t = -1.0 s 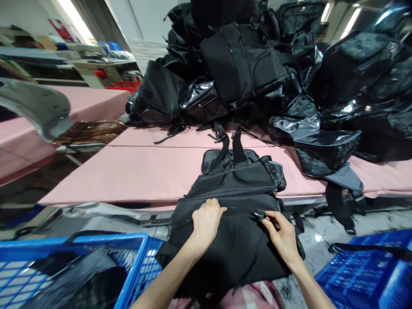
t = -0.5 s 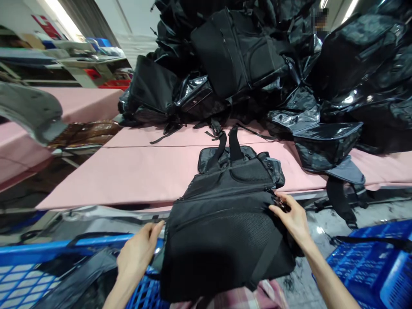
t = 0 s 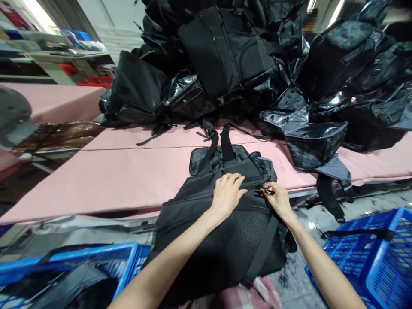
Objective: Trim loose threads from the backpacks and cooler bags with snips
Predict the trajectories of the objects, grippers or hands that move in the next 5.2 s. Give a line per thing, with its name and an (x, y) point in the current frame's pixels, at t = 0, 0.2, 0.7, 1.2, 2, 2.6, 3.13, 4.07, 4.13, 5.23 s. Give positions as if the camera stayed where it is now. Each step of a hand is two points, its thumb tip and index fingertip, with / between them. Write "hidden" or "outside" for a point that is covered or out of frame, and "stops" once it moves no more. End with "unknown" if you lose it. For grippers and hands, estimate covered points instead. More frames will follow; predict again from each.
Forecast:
black camouflage cooler backpack with foil lining: (222, 223) (226, 221) (237, 220) (249, 222) (255, 225) (254, 225) (251, 217) (252, 222) (249, 225) (246, 229)
small black thread snips: (266, 191) (273, 187) (299, 172) (311, 184) (289, 197) (289, 196) (290, 194) (292, 198) (294, 199) (308, 236)
left hand: (242, 190)/(241, 182) (253, 185)/(251, 184) (257, 189)/(255, 184) (275, 197)/(272, 196) (274, 193)/(273, 195) (275, 192)/(275, 193) (192, 212)/(195, 207) unknown
right hand: (265, 191)/(264, 190) (274, 188)/(269, 183) (283, 175)/(285, 173) (300, 179)/(305, 182) (294, 201)/(292, 200) (294, 199)/(293, 197) (289, 198)/(291, 193) (286, 199)/(288, 194) (287, 199)/(289, 195) (300, 234)/(302, 234)

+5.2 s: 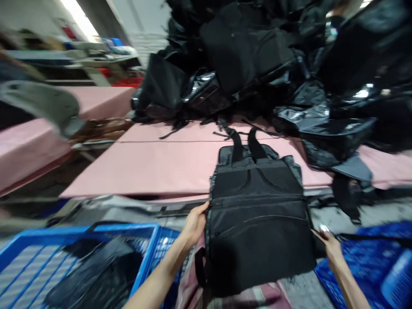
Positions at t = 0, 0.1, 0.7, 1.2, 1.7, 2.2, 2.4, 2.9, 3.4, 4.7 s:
black camouflage cooler backpack with foil lining: (259, 219) (256, 219) (249, 215) (255, 214) (239, 138) (240, 137) (239, 137) (227, 144) (216, 153) (198, 240)
small black thread snips: (322, 233) (329, 231) (351, 223) (350, 219) (281, 141) (350, 126) (311, 150) (269, 147) (309, 112) (312, 293)
left hand: (210, 204)/(214, 203) (210, 204)/(213, 201) (204, 200)/(205, 197) (197, 192)/(198, 189) (196, 149)/(190, 136) (257, 122)/(248, 134) (257, 123)/(242, 132) (251, 128)/(236, 138) (215, 163)/(223, 160) (196, 232)/(174, 257)
right hand: (313, 230)/(316, 231) (323, 224)/(324, 228) (341, 224)/(338, 220) (341, 211)/(337, 206) (285, 134)/(270, 131) (320, 126)/(330, 116) (310, 151)/(313, 144) (268, 146)/(267, 146) (280, 121)/(289, 102) (287, 279)/(288, 263)

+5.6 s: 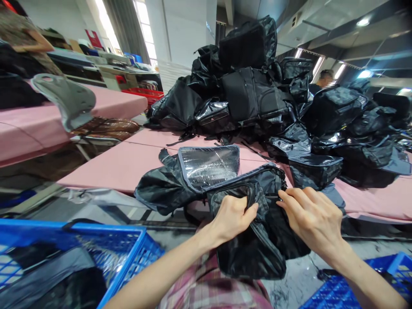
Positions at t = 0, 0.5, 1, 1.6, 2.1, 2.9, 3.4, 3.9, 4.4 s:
black camouflage cooler backpack with foil lining: (238, 206) (238, 206) (237, 206) (236, 208) (231, 204) (234, 205) (232, 204) stops
small black thread snips: (283, 196) (278, 200) (280, 200) (282, 201) (276, 214) (293, 220) (280, 210) (274, 215) (269, 210)
left hand: (254, 206)/(242, 216) (257, 206)/(247, 218) (256, 207)/(245, 219) (256, 209)/(246, 221) (250, 203)/(239, 215) (242, 200)/(230, 211) (240, 203)/(228, 215) stops
right hand: (281, 199)/(280, 193) (285, 198)/(285, 208) (283, 199)/(283, 198) (282, 199)/(290, 206) (273, 208)/(268, 211) (296, 224)/(294, 215) (281, 211)/(279, 208) (280, 215)/(278, 213) (276, 210)/(274, 208)

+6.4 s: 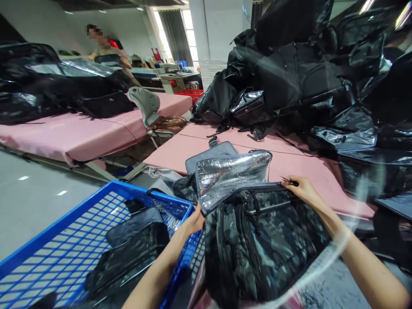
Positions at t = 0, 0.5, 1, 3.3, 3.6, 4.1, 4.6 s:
black camouflage cooler backpack with foil lining: (257, 227) (268, 201) (271, 166) (261, 208) stops
small black thread snips: (290, 181) (370, 209) (297, 187) (264, 240) (269, 240) (263, 235) (256, 243)
right hand: (282, 184)/(284, 187) (344, 202)/(349, 207) (285, 184)/(289, 189) (263, 239)/(264, 240) (263, 237)/(263, 241) (262, 237)/(262, 237) (256, 241)/(256, 241)

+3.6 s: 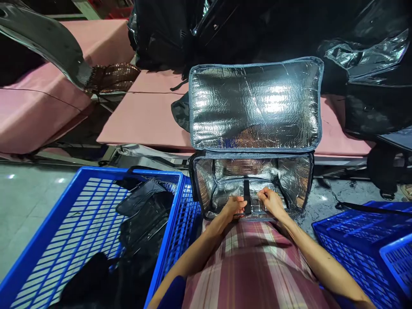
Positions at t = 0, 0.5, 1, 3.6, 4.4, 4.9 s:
black camouflage cooler backpack with foil lining: (253, 167) (250, 167) (251, 169) (244, 162) (248, 165) (247, 161)
small black thread snips: (263, 197) (257, 194) (250, 202) (333, 171) (263, 142) (266, 127)
left hand: (247, 201)/(246, 204) (249, 208)/(249, 207) (247, 208)/(247, 206) (191, 200)/(190, 199) (238, 145)/(240, 148) (253, 142)/(254, 144)
right hand: (257, 195)/(257, 198) (256, 196)/(256, 195) (250, 201)/(250, 200) (316, 169)/(316, 163) (272, 145)/(260, 144) (260, 137)/(267, 140)

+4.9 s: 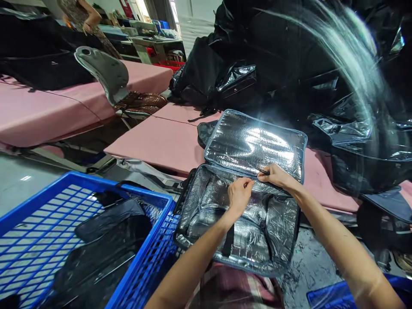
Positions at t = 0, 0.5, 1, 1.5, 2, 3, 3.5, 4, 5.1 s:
small black thread snips: (264, 172) (264, 181) (259, 181) (262, 183) (260, 180) (256, 178) (262, 181) (249, 177) (244, 179)
left hand: (251, 181)/(251, 183) (249, 185)/(251, 187) (244, 187)/(245, 190) (251, 181)/(251, 180) (249, 178)/(247, 179) (248, 176)/(246, 176) (242, 177)/(244, 179) (232, 172)/(233, 174) (224, 185)/(232, 180)
right hand: (258, 179)/(264, 183) (268, 186)/(261, 182) (262, 182)/(260, 181) (268, 185)/(266, 182) (265, 184)/(264, 179) (261, 181)/(260, 180) (266, 183)/(265, 181) (257, 179)/(255, 176) (249, 179)/(247, 177)

